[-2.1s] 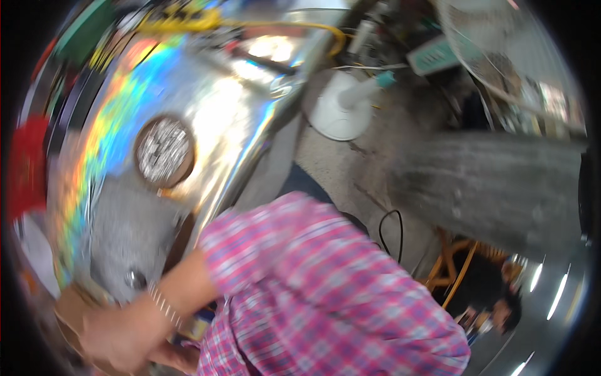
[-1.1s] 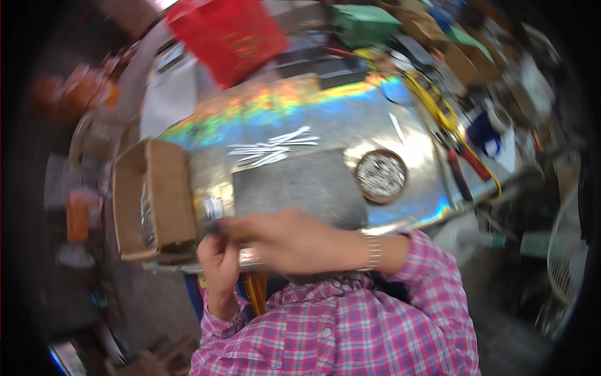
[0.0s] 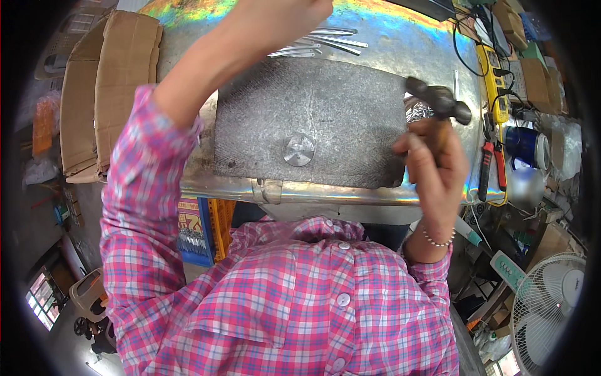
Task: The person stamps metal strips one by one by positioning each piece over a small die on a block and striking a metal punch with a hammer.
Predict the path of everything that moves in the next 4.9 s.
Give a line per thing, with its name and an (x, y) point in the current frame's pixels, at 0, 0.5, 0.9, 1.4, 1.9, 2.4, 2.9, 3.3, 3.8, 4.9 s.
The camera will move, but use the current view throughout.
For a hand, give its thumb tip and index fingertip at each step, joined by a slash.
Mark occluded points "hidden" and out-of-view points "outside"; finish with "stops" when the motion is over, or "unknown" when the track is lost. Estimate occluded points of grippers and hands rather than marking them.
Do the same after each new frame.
ball-peen hammer with wooden handle: (439, 120) (434, 111) (446, 110) (476, 133) (362, 159) (373, 173) (376, 161) (379, 136) (374, 139) (374, 169)
thin silver metal strip: hidden (237, 140) (237, 139) (274, 172) (267, 183) (283, 184) (261, 178) (247, 147) (269, 154) (327, 178)
left hand: outside (247, 147)/(247, 132) (252, 145)/(255, 132) (286, 188)/(299, 160) (271, 191)/(297, 184) (282, 184)/(306, 180) (262, 177)/(284, 175) (272, 157)/(281, 153) (295, 157)/(301, 155) (307, 171)/(312, 166)
right hand: (412, 142)/(411, 131) (433, 131)/(442, 128) (440, 127)/(447, 132) (457, 139)/(448, 143) (326, 202)/(325, 200) (326, 201)/(331, 194) (345, 187)/(353, 162) (358, 157)/(358, 147) (355, 160)/(356, 150) (367, 198)/(372, 161)

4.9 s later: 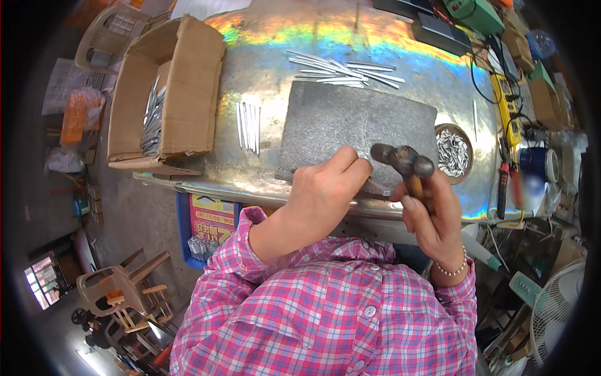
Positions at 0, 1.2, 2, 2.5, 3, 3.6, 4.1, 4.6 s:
ball-peen hammer with wooden handle: (410, 177) (410, 151) (416, 153) (415, 153) (418, 153) (416, 154) (415, 155) (420, 153)
thin silver metal strip: (372, 185) (302, 149) (316, 146) (309, 144) (304, 148) (277, 143) (223, 133) (239, 125)
left hand: (356, 180)/(360, 174) (324, 156)/(338, 162) (336, 161)/(345, 172) (324, 160)/(338, 167) (320, 164)/(329, 164) (293, 161)/(303, 155) (235, 147)/(229, 137) (242, 149)/(236, 134)
right hand: (405, 202)/(409, 170) (399, 173)/(397, 160) (401, 173)/(400, 162) (402, 173)/(401, 162) (404, 173)/(402, 161) stops

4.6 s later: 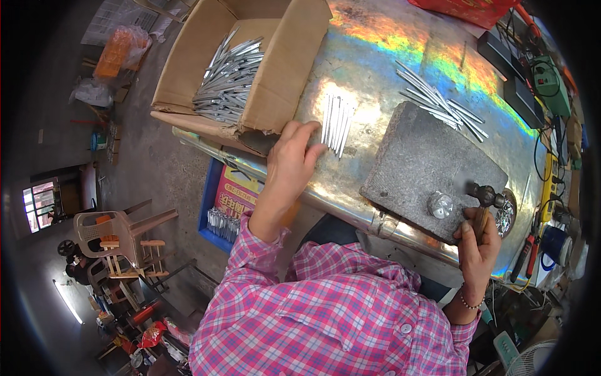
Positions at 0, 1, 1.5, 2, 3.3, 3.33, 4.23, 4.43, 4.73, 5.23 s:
ball-peen hammer with wooden handle: (483, 211) (470, 211) (512, 220) (508, 205) (518, 206) (516, 204) (531, 216) (519, 229) (484, 241) (475, 246)
thin silver metal strip: hidden hidden (449, 133) (404, 171) (400, 188) (400, 187) (415, 200) (423, 210) (427, 228) (431, 230)
left hand: (318, 144)/(316, 125) (466, 111)/(465, 108) (444, 147)/(450, 132) (408, 181)/(414, 169) (410, 206)/(416, 190) (409, 206)/(415, 190) (422, 220)/(428, 206) (428, 229)/(434, 220) (436, 240)/(442, 241) (437, 242)/(439, 245)
right hand: (466, 225)/(467, 212) (457, 225)/(461, 212) (497, 229)/(500, 221) (500, 220)/(505, 222) (506, 216)/(509, 218) (504, 214)/(509, 216) (518, 219)/(514, 222) (503, 236)/(500, 234) (460, 262)/(459, 261) (445, 269)/(448, 260)

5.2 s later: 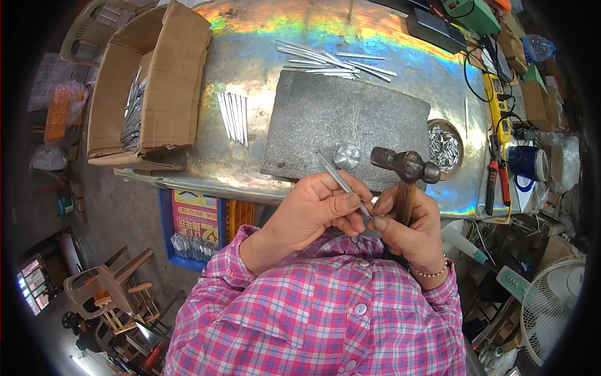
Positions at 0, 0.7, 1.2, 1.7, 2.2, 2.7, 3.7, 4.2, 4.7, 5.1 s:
ball-peen hammer with wooden handle: (407, 186) (410, 172) (374, 148) (392, 149) (391, 148) (389, 149) (417, 181) (415, 204) (412, 144) (413, 144)
thin silver metal strip: (343, 184) (321, 179) (302, 151) (317, 157) (330, 169) (315, 154) (359, 174) (366, 171) (302, 140) (275, 132)
left hand: (352, 195)/(361, 198) (331, 188)/(341, 189) (324, 162)/(330, 159) (337, 160)/(341, 159) (342, 162)/(346, 159) (334, 159)/(338, 158) (339, 169)/(352, 164) (343, 168)/(354, 163) (316, 146)/(329, 157) (297, 152)/(303, 148)
right hand: (378, 221)/(378, 210) (380, 196)/(381, 183) (366, 170)/(372, 146) (379, 169)/(381, 158) (379, 169)/(379, 159) (378, 170)/(380, 161) (410, 209)/(414, 175) (432, 245)/(426, 211) (400, 168)/(402, 149) (399, 165)/(398, 150)

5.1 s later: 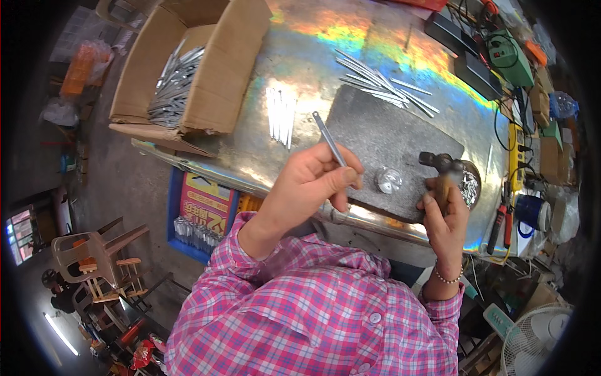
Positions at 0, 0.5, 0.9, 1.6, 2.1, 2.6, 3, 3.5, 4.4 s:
ball-peen hammer with wooden handle: (442, 180) (440, 182) (436, 182) (434, 181) (468, 191) (470, 173) (480, 177) (484, 183) (418, 211)
thin silver metal strip: (332, 144) (270, 111) hidden hidden hidden hidden hidden hidden hidden
thin silver metal strip: (412, 86) (412, 86) (412, 86) (424, 71) (354, 139) (333, 169) (363, 182) (346, 172) (363, 189)
left hand: (350, 168)/(354, 166) (272, 126)/(264, 109) (288, 103)/(287, 88) (409, 75)/(412, 70) (340, 148)/(344, 136) (344, 175)/(344, 164) (365, 189)/(369, 177) (358, 181)/(360, 174) (382, 211)/(386, 210)
right hand: (427, 197)/(428, 183) (426, 199)/(428, 186) (425, 197)/(427, 184) (421, 200)/(425, 186) (453, 201)/(455, 194) (465, 189)/(472, 187) (470, 190)/(472, 194) (471, 193)/(469, 195) (402, 238)/(403, 238)

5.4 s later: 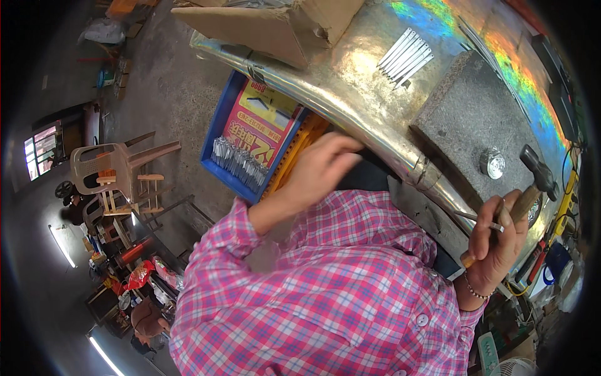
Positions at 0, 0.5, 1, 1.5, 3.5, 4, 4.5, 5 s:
ball-peen hammer with wooden handle: (530, 196) (509, 201) (505, 209) (482, 207) (477, 203) (517, 205) (497, 166) (514, 183)
thin silver metal strip: (477, 220) (464, 231) (463, 241) (443, 243) (442, 178) (458, 159) (473, 145) (470, 153)
left hand: (354, 168)/(353, 155) (304, 214)/(304, 222) (299, 181)/(296, 183) (358, 204)/(362, 182) (449, 197)/(452, 200) (461, 171)/(467, 178) (482, 168)/(486, 169) (480, 167)/(482, 171)
right hand: (504, 206)/(501, 207) (490, 216)/(487, 216) (481, 225)/(479, 222) (457, 228)/(455, 227) (456, 230)/(458, 227) (494, 215)/(497, 195) (483, 190)/(497, 167) (495, 200)/(496, 190)

